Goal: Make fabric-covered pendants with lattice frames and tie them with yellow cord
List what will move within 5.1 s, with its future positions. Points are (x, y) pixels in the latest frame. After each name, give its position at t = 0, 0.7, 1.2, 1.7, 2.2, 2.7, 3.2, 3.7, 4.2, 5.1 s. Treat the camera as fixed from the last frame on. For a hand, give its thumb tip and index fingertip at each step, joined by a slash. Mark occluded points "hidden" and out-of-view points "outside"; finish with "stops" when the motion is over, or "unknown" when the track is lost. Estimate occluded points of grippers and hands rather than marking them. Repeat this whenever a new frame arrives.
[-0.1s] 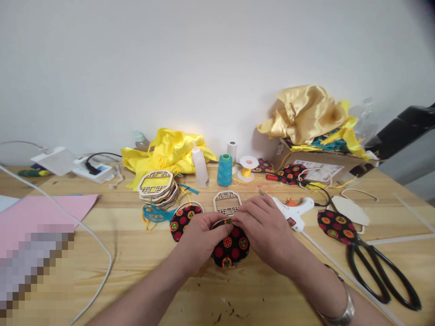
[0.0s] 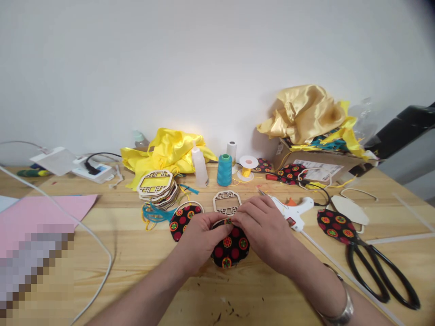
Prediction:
black patterned fabric-covered pendant: (230, 244) (229, 245) (229, 245) (231, 246) (217, 214) (217, 213) (226, 223) (226, 233) (225, 228) (226, 235)
left hand: (237, 225)/(242, 222) (235, 227)/(243, 222) (236, 228)/(245, 224) (237, 228)/(244, 227) (216, 200)/(217, 196) (214, 202)/(213, 196) (227, 209)/(227, 200) (232, 214)/(234, 215) (233, 217)/(233, 215) (233, 219)/(236, 215)
right hand: (236, 219)/(235, 222) (236, 221)/(235, 225) (239, 217)/(236, 224) (242, 213)/(241, 220) (239, 305)/(249, 325) (231, 258)/(232, 262) (238, 214)/(237, 217) (239, 220)/(238, 225) (241, 208)/(245, 227) (245, 203)/(244, 214)

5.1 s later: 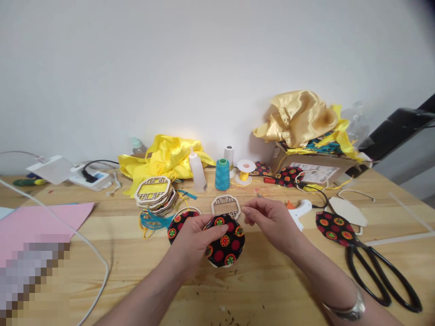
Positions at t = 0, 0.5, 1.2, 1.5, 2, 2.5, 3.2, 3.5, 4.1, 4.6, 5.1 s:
black patterned fabric-covered pendant: (224, 241) (227, 248) (226, 246) (222, 231) (224, 232) (224, 241) (224, 242) (225, 243) stops
left hand: (231, 225)/(234, 220) (238, 232)/(241, 220) (238, 236)/(244, 226) (226, 217)/(229, 213) (228, 216)/(231, 210) (234, 226)/(236, 218) (234, 228)/(237, 219) (233, 228)/(236, 218) (234, 229)/(238, 217) (236, 230)/(240, 216) (236, 231)/(239, 220)
right hand: (243, 207)/(242, 219) (239, 221)/(233, 223) (236, 225)/(234, 226) (246, 204)/(243, 216) (238, 217)/(238, 226) (239, 218)/(234, 224) (240, 223)/(237, 225) (241, 223)/(237, 224) (241, 216)/(239, 223) (241, 215)/(242, 225) (254, 199)/(255, 210)

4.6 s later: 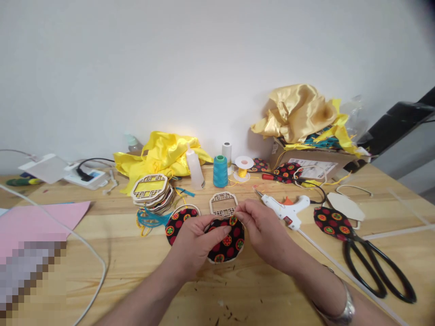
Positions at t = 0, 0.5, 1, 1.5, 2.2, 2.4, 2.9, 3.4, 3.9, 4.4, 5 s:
black patterned fabric-covered pendant: (224, 240) (225, 241) (213, 219) (214, 216) (230, 234) (229, 226) (234, 232) (232, 227) (233, 241) (237, 224) (233, 219)
left hand: (233, 226)/(237, 213) (233, 228)/(237, 216) (216, 208)/(216, 203) (214, 206)/(212, 200) (231, 223)/(232, 216) (227, 216)/(228, 215) (235, 227)/(235, 214) (229, 217)/(231, 218) (233, 226)/(234, 222) (230, 218)/(232, 219) (226, 219)/(232, 215)
right hand: (239, 212)/(239, 222) (252, 196)/(252, 206) (237, 290)/(221, 309) (238, 225)/(242, 221) (242, 217)/(241, 225) (241, 205)/(237, 214) (238, 218)/(235, 220) (239, 216)/(235, 217) (238, 225)/(235, 227) (242, 211)/(242, 215) (246, 199)/(241, 194)

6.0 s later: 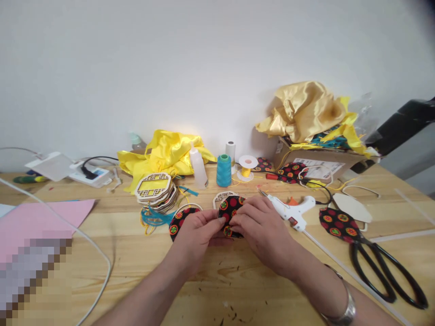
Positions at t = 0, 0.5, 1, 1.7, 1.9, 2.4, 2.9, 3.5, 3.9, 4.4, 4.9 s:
black patterned fabric-covered pendant: (235, 217) (231, 209) (228, 205) (237, 216) (231, 210) (230, 206) (238, 221) (236, 235) (236, 236) (242, 221) (237, 211)
left hand: (232, 218)/(235, 217) (226, 212)/(229, 211) (223, 209)/(226, 205) (234, 217)/(237, 212) (227, 213)/(232, 208) (223, 209)/(227, 206) (225, 211)/(231, 205) (230, 215)/(234, 209) (232, 216)/(234, 213) (237, 222)/(239, 216) (233, 217)/(232, 215)
right hand: (233, 225)/(232, 226) (212, 284)/(218, 291) (232, 245)/(235, 256) (235, 222)/(237, 228) (229, 247)/(228, 254) (257, 199)/(252, 198) (245, 205)/(243, 211) (240, 217)/(238, 222) (240, 217)/(243, 228) (246, 205)/(248, 213) (241, 211)/(238, 209)

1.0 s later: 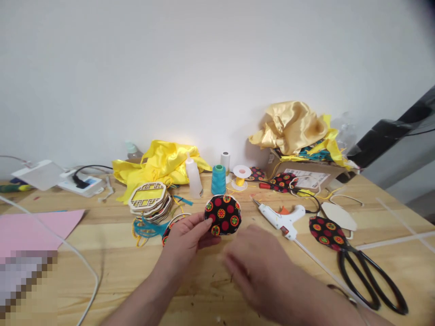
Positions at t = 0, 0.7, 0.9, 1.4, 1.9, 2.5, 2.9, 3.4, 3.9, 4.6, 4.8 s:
black patterned fabric-covered pendant: (223, 216) (231, 227) (226, 221) (225, 217) (233, 232) (230, 245) (230, 247) (236, 232) (231, 222) (230, 227) (230, 226)
left hand: (218, 219)/(221, 215) (228, 228)/(232, 222) (222, 223)/(227, 219) (218, 220)/(222, 217) (220, 221)/(225, 215) (225, 225)/(229, 219) (226, 226)/(228, 223) (232, 233)/(234, 227) (228, 228)/(227, 225) (225, 224)/(225, 227) (225, 225)/(226, 227)
right hand: (226, 256)/(229, 268) (230, 233)/(231, 238) (224, 258)/(222, 266) (251, 209)/(246, 208) (239, 215)/(237, 222) (234, 227)/(232, 232) (234, 227)/(237, 238) (240, 215)/(242, 223) (235, 221)/(233, 219) (235, 227)/(230, 224) (236, 228)/(231, 225)

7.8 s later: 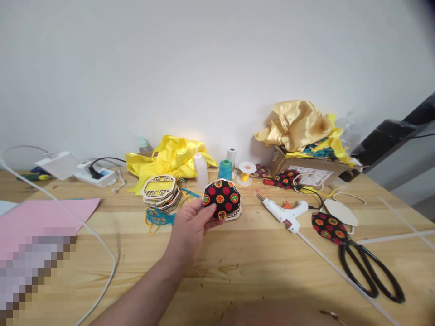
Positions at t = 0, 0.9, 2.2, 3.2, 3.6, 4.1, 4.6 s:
black patterned fabric-covered pendant: (222, 200) (235, 213) (236, 234) (236, 220) (239, 214) (240, 226) (241, 233)
left hand: (219, 203)/(221, 199) (224, 205)/(228, 202) (233, 215)/(234, 217) (228, 209)/(229, 213) (228, 209)/(231, 208) (237, 219)/(239, 213) (239, 227)/(243, 218)
right hand: (217, 312)/(208, 291) (245, 205)/(242, 209) (244, 207)/(245, 224) (245, 207)/(248, 219) (247, 202)/(248, 212) (253, 207)/(247, 203) (248, 217)/(242, 217)

